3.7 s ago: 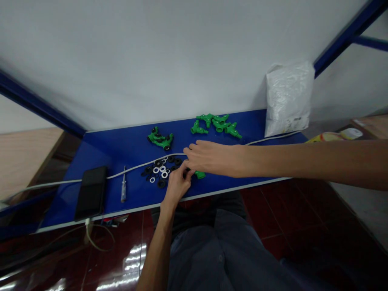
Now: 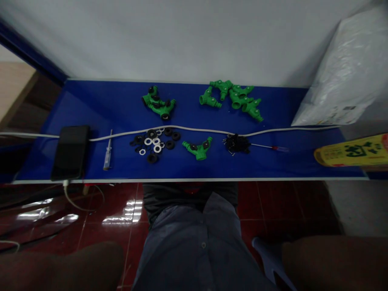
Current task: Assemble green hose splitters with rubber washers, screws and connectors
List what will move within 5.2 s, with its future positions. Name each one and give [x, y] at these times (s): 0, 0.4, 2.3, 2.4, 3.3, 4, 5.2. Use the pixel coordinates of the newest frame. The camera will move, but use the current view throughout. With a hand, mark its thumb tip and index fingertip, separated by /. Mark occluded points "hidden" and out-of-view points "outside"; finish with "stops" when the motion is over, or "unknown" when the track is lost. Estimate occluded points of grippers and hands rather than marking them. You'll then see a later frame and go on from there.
green Y-shaped hose splitter: [199, 150] [199, 150] hidden hidden [202, 143] [200, 150] [208, 149]

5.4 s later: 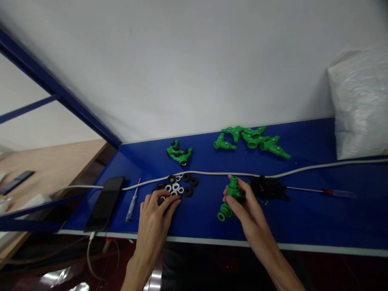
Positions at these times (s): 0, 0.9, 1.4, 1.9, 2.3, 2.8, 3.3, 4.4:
green Y-shaped hose splitter: [231, 199] [226, 210] [236, 217] [236, 216] [235, 214] [234, 213] [233, 205] [221, 204]
left hand: [176, 200]/[177, 197] [227, 184]/[222, 186] [231, 193]/[237, 188] [231, 191]/[240, 187] [232, 193]/[236, 190] [233, 194]/[232, 194] [228, 186]/[231, 187] [221, 216]/[215, 197]
right hand: [230, 194]/[228, 180] [229, 196]/[220, 185] [233, 194]/[225, 201] [236, 194]/[231, 209] [235, 194]/[229, 210] [233, 196]/[225, 210] [241, 192]/[228, 196] [221, 210]/[221, 196]

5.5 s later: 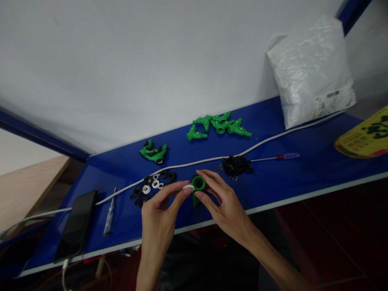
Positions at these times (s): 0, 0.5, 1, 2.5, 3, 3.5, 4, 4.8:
large white rubber washer: [189, 188] [196, 184] [196, 185] [202, 193] [196, 191] [198, 191] [199, 188] [199, 182]
black threaded connector: [168, 187] [168, 187] [168, 187] [168, 187] [168, 187] [168, 187] [168, 187] [183, 179]
left hand: [189, 188]/[184, 184] [193, 182]/[193, 180] [195, 186]/[193, 182] [203, 189]/[195, 173] [197, 188]/[191, 173] [200, 189]/[192, 173] [195, 190]/[191, 177] [189, 186]/[179, 178]
right hand: [198, 192]/[194, 172] [199, 193]/[193, 176] [199, 194]/[194, 179] [208, 193]/[198, 186] [202, 202]/[191, 182] [201, 200]/[191, 182] [201, 195]/[194, 179] [198, 191]/[196, 175]

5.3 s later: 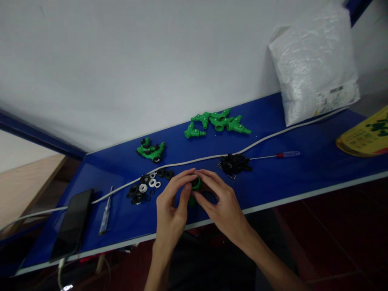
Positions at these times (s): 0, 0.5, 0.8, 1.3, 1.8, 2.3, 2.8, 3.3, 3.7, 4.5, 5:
green Y-shaped hose splitter: [195, 188] [194, 189] [194, 190] [193, 192] [197, 190] [191, 193] [187, 191] [191, 191] [187, 190] [183, 190] [192, 185]
black threaded connector: [195, 181] [193, 181] [193, 182] [191, 184] [200, 182] [196, 191] [195, 193] [199, 195] [194, 195] [188, 195] [197, 187]
left hand: [190, 186]/[195, 177] [190, 187]/[192, 181] [188, 186]/[192, 177] [186, 188]/[192, 177] [175, 178]/[180, 166] [183, 180]/[190, 169] [181, 181]/[184, 167] [182, 183]/[184, 169] [178, 182]/[182, 171] [183, 181]/[184, 168] [188, 179]/[187, 171]
right hand: [196, 190]/[191, 175] [195, 192]/[191, 176] [194, 192]/[190, 177] [194, 195]/[189, 179] [194, 194]/[195, 176] [192, 202]/[188, 180] [192, 205]/[194, 185] [193, 203]/[200, 193] [194, 206]/[194, 190] [197, 203]/[185, 192] [192, 197]/[196, 185]

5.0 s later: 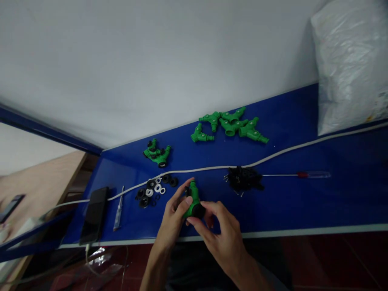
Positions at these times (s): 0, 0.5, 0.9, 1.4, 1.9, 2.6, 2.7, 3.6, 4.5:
green Y-shaped hose splitter: [194, 202] [188, 211] [188, 217] [184, 214] [186, 210] [159, 233] [150, 235] [152, 227] [185, 210]
black threaded connector: [198, 211] [188, 218] [185, 217] [184, 212] [183, 213] [160, 230] [150, 233] [153, 219] [188, 208]
small white rubber washer: [162, 191] [162, 191] [162, 191] [162, 191] [162, 191] [162, 191] [162, 191] [160, 203] [178, 210]
left hand: [191, 195]/[192, 180] [190, 194]/[199, 189] [187, 198]/[201, 194] [178, 202]/[194, 191] [178, 204]/[193, 189] [148, 219]/[167, 209] [140, 222]/[160, 215] [143, 213]/[160, 213] [177, 198]/[189, 191]
right hand: [192, 219]/[198, 206] [189, 222]/[176, 209] [179, 228]/[184, 208] [178, 224]/[185, 208] [176, 224]/[187, 209] [174, 208]/[176, 210] [166, 204]/[165, 201] [159, 205]/[162, 206] [187, 225]/[176, 210]

